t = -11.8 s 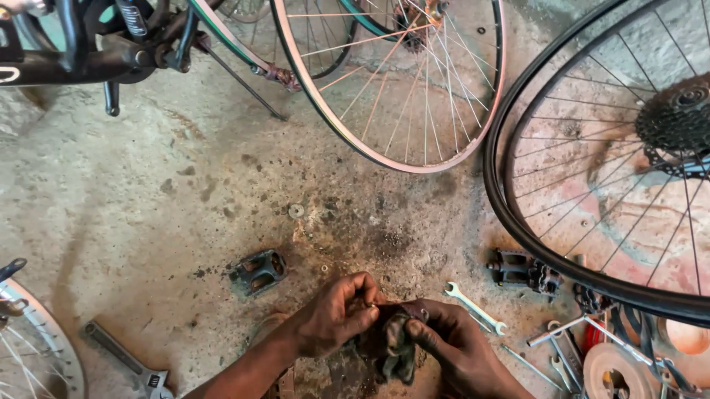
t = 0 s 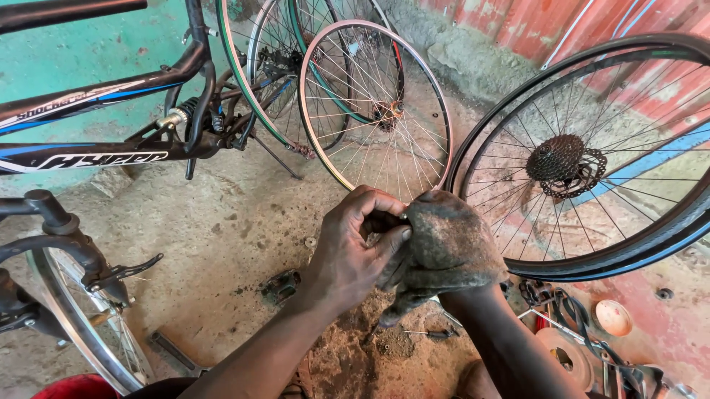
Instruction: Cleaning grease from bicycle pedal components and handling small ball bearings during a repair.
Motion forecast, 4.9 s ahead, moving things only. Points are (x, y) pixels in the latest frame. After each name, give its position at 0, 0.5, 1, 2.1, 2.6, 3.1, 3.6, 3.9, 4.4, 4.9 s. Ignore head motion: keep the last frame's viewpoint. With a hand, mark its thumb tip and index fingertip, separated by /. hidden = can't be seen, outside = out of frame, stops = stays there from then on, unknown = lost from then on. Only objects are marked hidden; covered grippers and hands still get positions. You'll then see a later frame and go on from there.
greasy patterned rag: (446, 249) (450, 252) (443, 252) (454, 243) (415, 333) (375, 384) (365, 329) stops
small metal cone nut: (404, 218) (405, 207) (404, 208) (406, 204) (398, 106) hidden hidden hidden hidden hidden
left hand: (407, 224)/(404, 213) (394, 216)/(398, 211) (396, 215)/(398, 211) (389, 211)/(393, 206) (382, 168)/(379, 165) (346, 293)/(338, 294) (357, 303)/(355, 309) (335, 293)/(325, 303) (336, 302)/(335, 306) (344, 296)/(353, 297)
right hand: outside/(384, 398) (393, 370)/(388, 357) (396, 330)/(392, 318) (381, 230)/(374, 213) (388, 338)/(385, 337) (385, 377)/(365, 378) (359, 306)/(362, 304) (379, 293)/(378, 299) (376, 272)/(381, 280) (369, 284)/(370, 287)

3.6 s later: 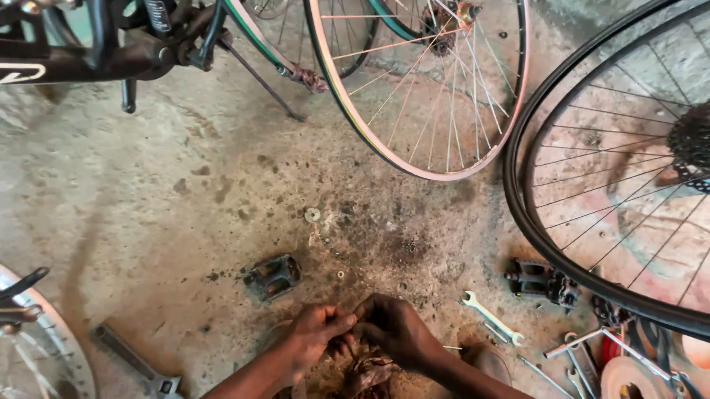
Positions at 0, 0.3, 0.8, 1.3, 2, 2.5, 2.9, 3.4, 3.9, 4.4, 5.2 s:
bunch of small ball bearings: (408, 245) (408, 245) (408, 245) (408, 245) (408, 245) (393, 228) (392, 231) (390, 229) (388, 228) (386, 228) (382, 231)
left hand: (353, 323)/(349, 330) (322, 299)/(306, 314) (322, 307)/(320, 312) (335, 304)/(346, 300) (329, 312)/(337, 315) (333, 317)/(340, 320) (334, 321)/(341, 324) (337, 323)/(343, 327) (331, 324)/(338, 329) (333, 326)/(337, 329) (335, 329)/(342, 334)
right hand: (356, 333)/(361, 329) (382, 301)/(380, 308) (379, 266)/(385, 276) (369, 288)/(372, 292) (434, 235)/(432, 231) (412, 248)/(384, 230) (386, 267)/(390, 229) (387, 280)/(397, 241) (382, 264)/(396, 225) (383, 271)/(394, 230) (387, 237)/(370, 223)

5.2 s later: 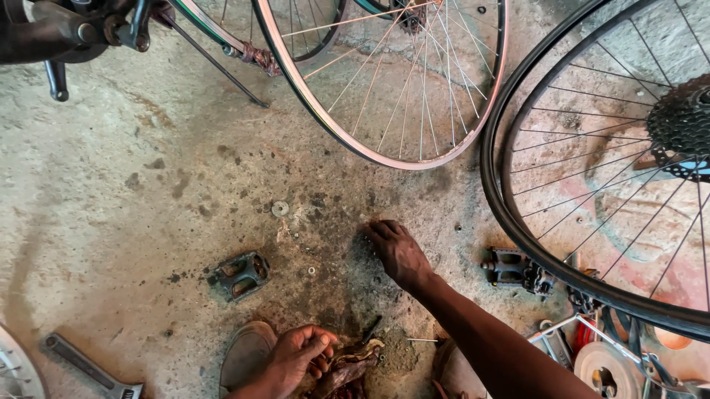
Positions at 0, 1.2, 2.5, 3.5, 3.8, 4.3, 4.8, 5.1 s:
greasy patterned rag: (348, 369) (348, 369) (350, 394) outside (317, 385) (297, 353) (300, 369) (301, 370)
left hand: (324, 338)/(332, 342) (325, 341)/(331, 345) (323, 355)/(332, 355) outside/(342, 368) (320, 353)/(308, 347) (279, 328)/(298, 333) (269, 345)/(279, 335) (279, 344)/(292, 342)
right hand: (377, 240)/(360, 225) (363, 237)/(360, 240) (371, 246)/(368, 241) (359, 398)/(358, 387) (321, 387)/(331, 376) outside (366, 355)/(362, 346) (378, 341)/(363, 331)

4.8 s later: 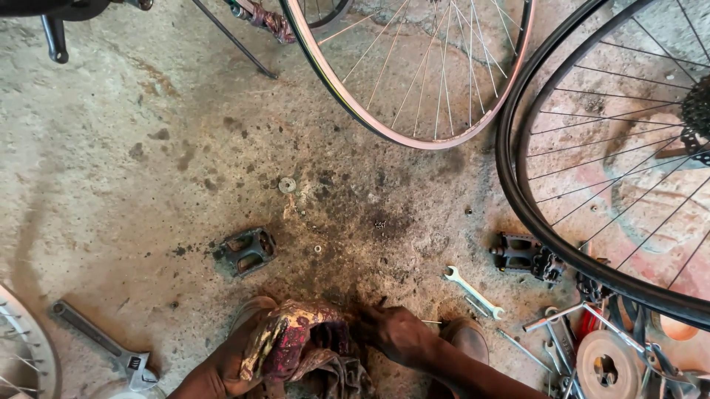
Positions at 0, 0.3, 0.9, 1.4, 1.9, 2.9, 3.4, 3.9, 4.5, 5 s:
greasy patterned rag: (305, 346) (307, 346) (336, 335) (332, 332) (328, 334) (314, 325) (305, 324) (311, 319) (324, 310) (331, 309)
dark metal pedal spindle: (378, 305) (368, 300) (339, 285) (343, 300) (345, 301) (353, 293) (483, 223) (476, 216) stops
left hand: (275, 322)/(285, 312) (284, 321)/(298, 320) (345, 304)/(343, 300) (331, 288)/(330, 293) (323, 291)/(323, 299) (309, 304)/(323, 303) (302, 326)/(310, 308) (303, 364)/(314, 347) (320, 293)/(334, 271) (326, 285)/(348, 269)
right hand: (370, 334)/(366, 325) (382, 321)/(367, 311) (355, 308)/(358, 301) (346, 312)/(353, 313) (355, 310)/(354, 320) (359, 292)/(363, 292) (477, 234)/(477, 239) (396, 238)/(383, 232) (372, 225)/(365, 225) (368, 220)/(363, 227)

